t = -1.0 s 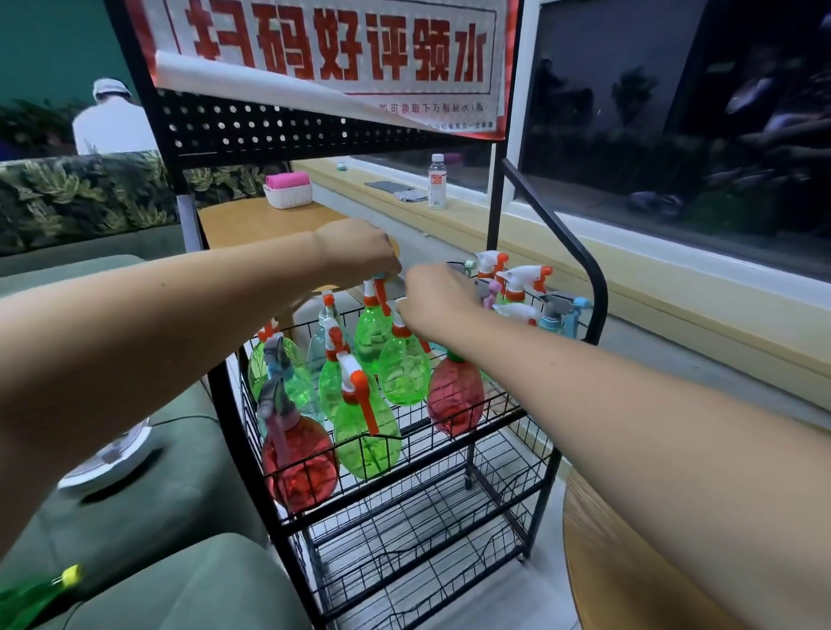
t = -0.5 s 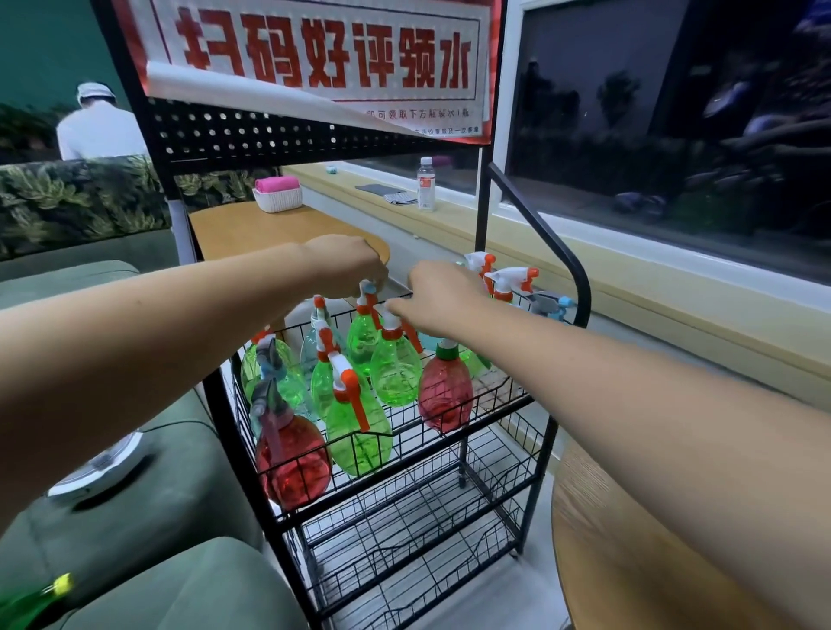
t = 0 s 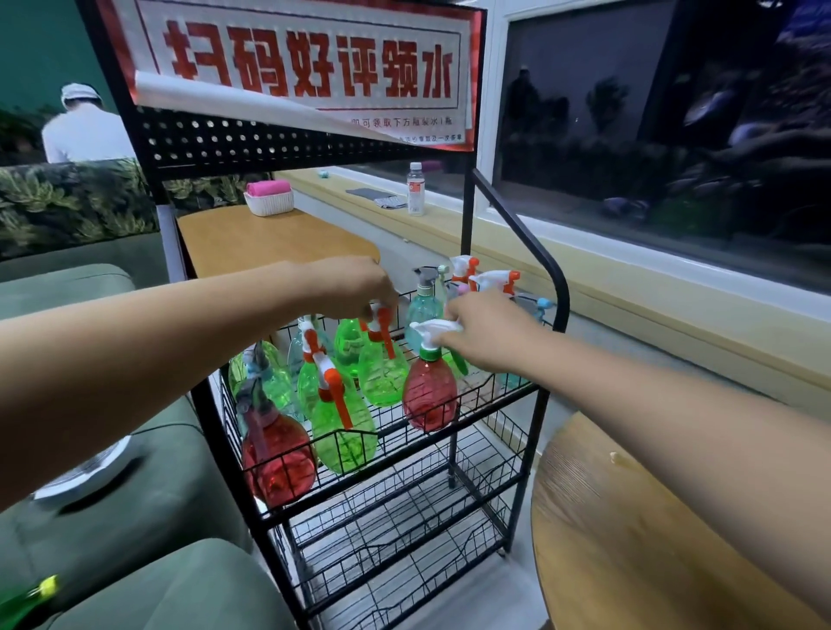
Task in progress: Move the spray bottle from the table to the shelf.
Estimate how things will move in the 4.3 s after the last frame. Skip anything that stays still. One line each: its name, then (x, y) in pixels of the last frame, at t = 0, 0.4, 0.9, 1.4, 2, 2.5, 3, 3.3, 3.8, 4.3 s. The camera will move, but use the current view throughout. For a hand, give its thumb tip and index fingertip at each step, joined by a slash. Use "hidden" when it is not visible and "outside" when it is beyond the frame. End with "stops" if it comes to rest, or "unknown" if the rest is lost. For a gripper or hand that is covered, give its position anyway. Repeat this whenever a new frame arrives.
pink spray bottle with green trigger: (430, 388) (407, 398) (399, 409) stops
teal spray bottle with grey head: (423, 309) (423, 309) (423, 309) (423, 309) (418, 312) (399, 314) stops
green spray bottle with pink head: (456, 309) (456, 309) (456, 309) (456, 309) (456, 309) (430, 337) (430, 347) (428, 344) (427, 345) (420, 341)
clear spray bottle with orange trigger: (485, 323) (485, 323) (485, 323) (485, 323) (485, 323) (485, 323) (471, 364) (468, 370) (457, 382) (453, 377)
green spray bottle with white and orange head: (461, 277) (461, 277) (461, 277) (461, 277) (461, 277) (461, 277) (461, 277) (461, 277) (461, 277) (470, 291)
green spray bottle with white and orange head: (492, 284) (492, 284) (492, 284) (492, 284) (492, 284) (492, 284) (492, 284) (492, 284) (492, 284) (488, 319)
left hand: (368, 321)/(389, 316) (359, 312)/(379, 321) (355, 312)/(393, 319) (399, 257)/(428, 252) (412, 280)/(414, 277) (387, 287)/(405, 288) (413, 291)/(451, 283) (420, 312)/(436, 309) (419, 309)/(433, 308) (418, 273)/(458, 281)
right hand: (434, 335)/(460, 343) (409, 341)/(434, 350) (401, 342)/(418, 354) (463, 279)/(469, 285) (455, 301)/(471, 300) (431, 301)/(448, 302) (470, 305)/(502, 317) (470, 318)/(503, 334) (451, 325)/(473, 338) (496, 276)/(518, 311)

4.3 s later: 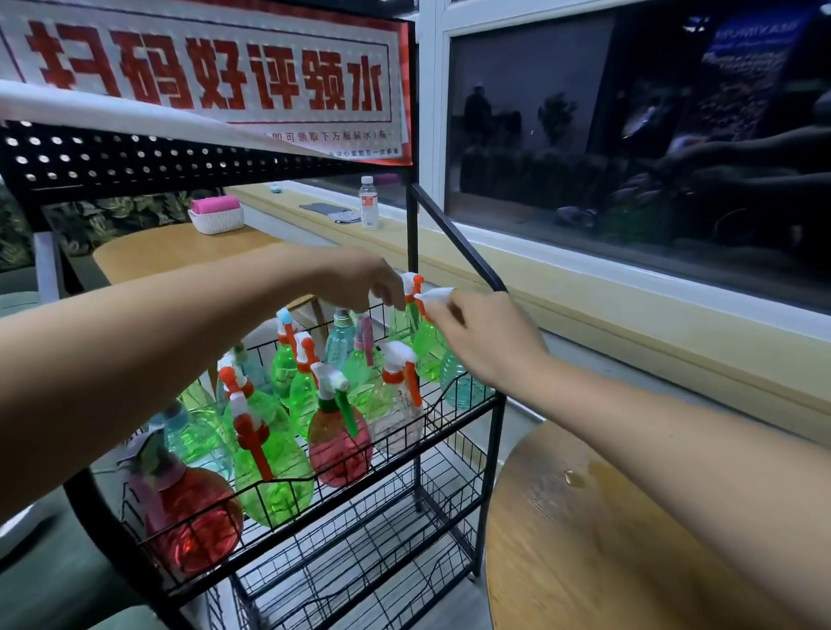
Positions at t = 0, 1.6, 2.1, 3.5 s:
green spray bottle with white and orange head: (404, 316) (384, 326) (384, 326) hidden
green spray bottle with white and orange head: (430, 342) (415, 348) (417, 350) (414, 314)
blue ribbed spray bottle: (464, 381) (464, 381) (462, 369) (445, 407)
left hand: (356, 295)/(399, 301) (383, 293)/(409, 283) (433, 311)/(442, 313) (369, 333)/(382, 329)
right hand: (431, 298)/(457, 333) (439, 297)/(455, 294) (458, 333)/(473, 330) (395, 343)/(411, 351)

